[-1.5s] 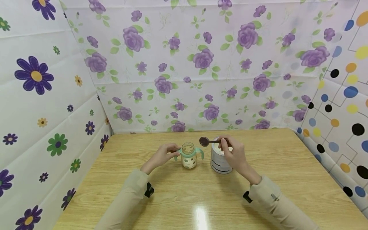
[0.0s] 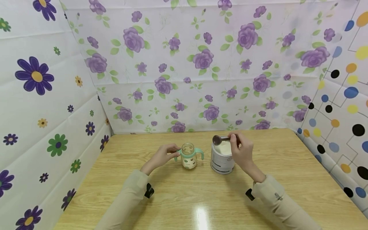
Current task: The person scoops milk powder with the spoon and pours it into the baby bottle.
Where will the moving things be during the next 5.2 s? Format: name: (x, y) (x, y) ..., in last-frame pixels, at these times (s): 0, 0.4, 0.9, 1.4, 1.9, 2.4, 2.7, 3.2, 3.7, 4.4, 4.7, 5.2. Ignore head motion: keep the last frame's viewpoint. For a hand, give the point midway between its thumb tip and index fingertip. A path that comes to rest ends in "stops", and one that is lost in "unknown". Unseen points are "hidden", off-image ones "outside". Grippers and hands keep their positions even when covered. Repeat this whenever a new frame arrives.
dark brown wooden spoon: (224, 139) (227, 141) (229, 141) (227, 142) (224, 141) (227, 142) (229, 142) (232, 140) (232, 138) (229, 135) (226, 135) (223, 134)
right hand: (227, 135) (229, 134) (230, 134) (228, 136) (226, 136) (232, 135) (236, 134) (241, 135) (242, 135) (238, 132) (237, 131) (233, 130)

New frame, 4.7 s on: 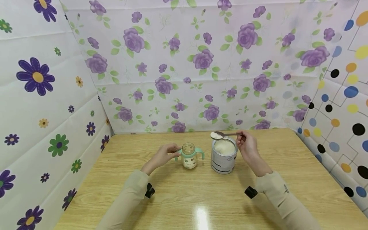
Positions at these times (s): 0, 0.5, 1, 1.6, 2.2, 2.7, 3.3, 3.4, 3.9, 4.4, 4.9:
dark brown wooden spoon: (227, 135) (223, 134) (221, 134) (218, 134) (216, 134) (212, 136) (209, 137) (208, 137) (206, 139) (204, 139) (201, 140)
right hand: (237, 131) (233, 130) (231, 129) (229, 129) (225, 130) (222, 130) (217, 132) (217, 132) (213, 132) (211, 133) (207, 134)

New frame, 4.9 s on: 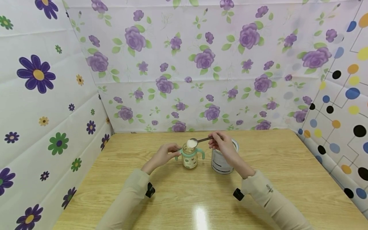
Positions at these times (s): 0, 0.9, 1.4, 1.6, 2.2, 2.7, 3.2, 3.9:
dark brown wooden spoon: (202, 140) (195, 146) (194, 147) (195, 146) (201, 141) (206, 138) (212, 136) (221, 134)
right hand: (207, 134) (195, 144) (195, 150) (196, 148) (205, 140) (213, 134) (220, 131) (231, 128)

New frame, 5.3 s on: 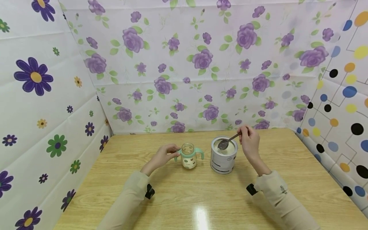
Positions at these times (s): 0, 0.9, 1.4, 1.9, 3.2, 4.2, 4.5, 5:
dark brown wooden spoon: (231, 139) (226, 145) (225, 145) (229, 144) (230, 138) (226, 136) (224, 136) (222, 136)
right hand: (237, 128) (227, 135) (227, 135) (235, 132) (239, 131) (235, 129) (233, 129) (231, 129)

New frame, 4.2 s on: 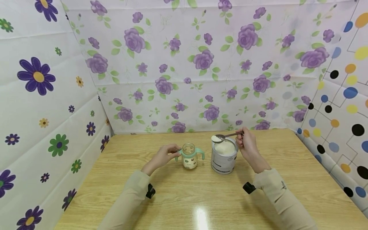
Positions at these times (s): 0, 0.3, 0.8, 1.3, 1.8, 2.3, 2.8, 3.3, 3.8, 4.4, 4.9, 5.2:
dark brown wooden spoon: (227, 136) (225, 136) (223, 136) (220, 137) (217, 137) (215, 137) (213, 138) (211, 139) (208, 139) (204, 139) (201, 140) (199, 140)
right hand: (236, 129) (234, 129) (231, 129) (228, 130) (226, 130) (223, 130) (221, 131) (219, 131) (216, 131) (212, 131) (208, 131) (205, 132)

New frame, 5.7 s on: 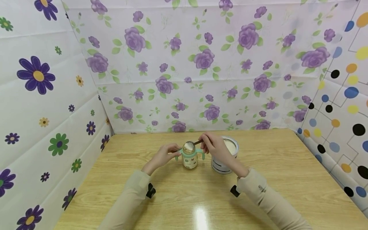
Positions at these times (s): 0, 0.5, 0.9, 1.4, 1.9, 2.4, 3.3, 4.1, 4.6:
dark brown wooden spoon: (196, 143) (193, 148) (194, 150) (198, 145) (209, 137) (214, 136) (218, 137) (227, 138) (224, 143)
right hand: (197, 139) (191, 150) (193, 153) (201, 143) (214, 133) (220, 131) (224, 130) (230, 129) (221, 136)

